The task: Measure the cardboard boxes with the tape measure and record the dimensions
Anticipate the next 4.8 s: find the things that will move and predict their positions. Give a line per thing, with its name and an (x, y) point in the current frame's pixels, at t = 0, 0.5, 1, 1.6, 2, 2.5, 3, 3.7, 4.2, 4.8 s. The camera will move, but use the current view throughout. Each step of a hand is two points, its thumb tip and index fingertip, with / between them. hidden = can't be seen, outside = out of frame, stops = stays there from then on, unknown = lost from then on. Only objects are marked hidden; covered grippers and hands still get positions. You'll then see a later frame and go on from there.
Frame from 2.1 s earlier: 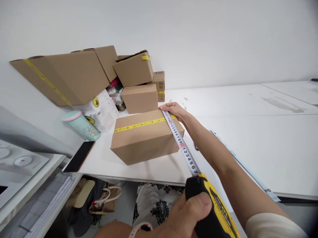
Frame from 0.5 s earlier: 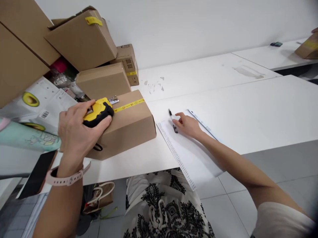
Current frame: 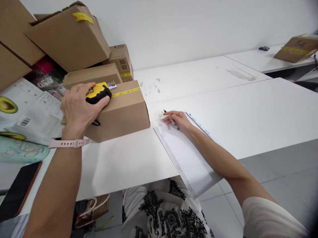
cardboard box with yellow tape stripe: (115, 112) (108, 111) stops
black and clear pen: (171, 120) (178, 115) (173, 122) (175, 117) stops
left hand: (108, 98)/(91, 82) (170, 142)/(166, 132) stops
right hand: (169, 117)/(164, 116) (175, 104)/(169, 113) (157, 122)/(161, 121) (159, 121)/(165, 123) (160, 122)/(165, 124) stops

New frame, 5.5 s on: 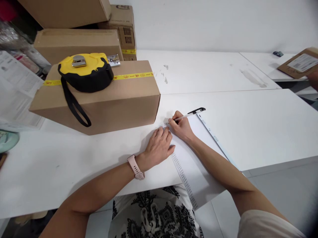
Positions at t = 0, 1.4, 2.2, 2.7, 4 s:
yellow and black tape measure: (86, 72) (86, 72) (86, 72) (86, 72) (69, 68)
cardboard box with yellow tape stripe: (102, 98) (102, 98) (102, 98) (102, 98) (112, 106)
black and clear pen: (186, 116) (188, 114) (187, 115) (185, 123) (191, 149)
left hand: (174, 145)/(169, 133) (174, 145)/(169, 133) (174, 145)/(170, 134) (173, 145)/(169, 134) (61, 67)/(53, 57)
right hand: (169, 120)/(175, 122) (171, 120)/(176, 122) (171, 120)/(176, 122) (176, 114)/(173, 113) (158, 107)/(156, 90)

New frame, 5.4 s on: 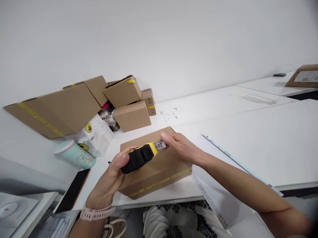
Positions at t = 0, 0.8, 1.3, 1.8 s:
yellow and black tape measure: (139, 157) (98, 169) (96, 168) (94, 167)
left hand: (128, 152)/(137, 149) (96, 160)/(100, 165) unknown
right hand: (159, 134)/(166, 149) (179, 131)/(188, 139) (173, 134)/(168, 134) (169, 139)/(162, 139)

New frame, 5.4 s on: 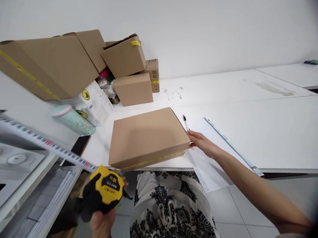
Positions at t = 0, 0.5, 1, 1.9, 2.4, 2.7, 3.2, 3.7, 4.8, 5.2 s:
yellow and black tape measure: hidden (84, 146) (159, 169) (174, 147) (173, 149) (175, 163) (139, 137) (113, 134) (106, 102) (102, 94)
cardboard box with yellow tape stripe: (148, 139) (148, 124) (151, 115) (151, 114) (151, 114) (151, 114) (151, 114) (149, 114) (140, 111) (142, 103)
right hand: (182, 135)/(183, 140) (181, 121)/(182, 111) (174, 99)/(174, 90) (168, 90)/(167, 98) (167, 91)/(167, 99) (177, 82)/(170, 87) (198, 112)/(190, 104) (175, 130)/(172, 119) (154, 132)/(168, 113) (163, 95)/(165, 94)

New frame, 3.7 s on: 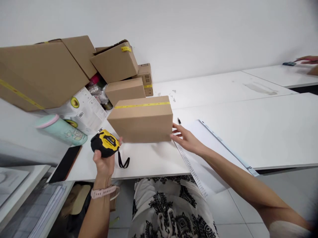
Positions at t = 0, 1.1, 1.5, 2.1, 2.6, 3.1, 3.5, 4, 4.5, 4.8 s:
yellow and black tape measure: (105, 143) (97, 109) (91, 101) (137, 105) (140, 105) stops
cardboard box with yellow tape stripe: (142, 120) (133, 117) (135, 109) (140, 117) stops
black and clear pen: (181, 126) (181, 126) (181, 126) (181, 126) (185, 126) (206, 112) (192, 120) (189, 116) (189, 118) (189, 119)
left hand: (96, 147)/(103, 133) (85, 109)/(99, 104) (75, 95)/(95, 92) (142, 112)/(133, 100) (199, 162)/(196, 141) (193, 173)/(195, 149) (191, 162)/(187, 143) (192, 160)/(186, 140) stops
right hand: (170, 135)/(166, 123) (149, 138)/(162, 117) (155, 100)/(158, 98) (174, 106)/(175, 108) (183, 128)/(181, 124) (203, 108)/(205, 116) (183, 120)/(186, 124) (180, 122)/(186, 128) (180, 127)/(184, 129) (180, 129)/(184, 129)

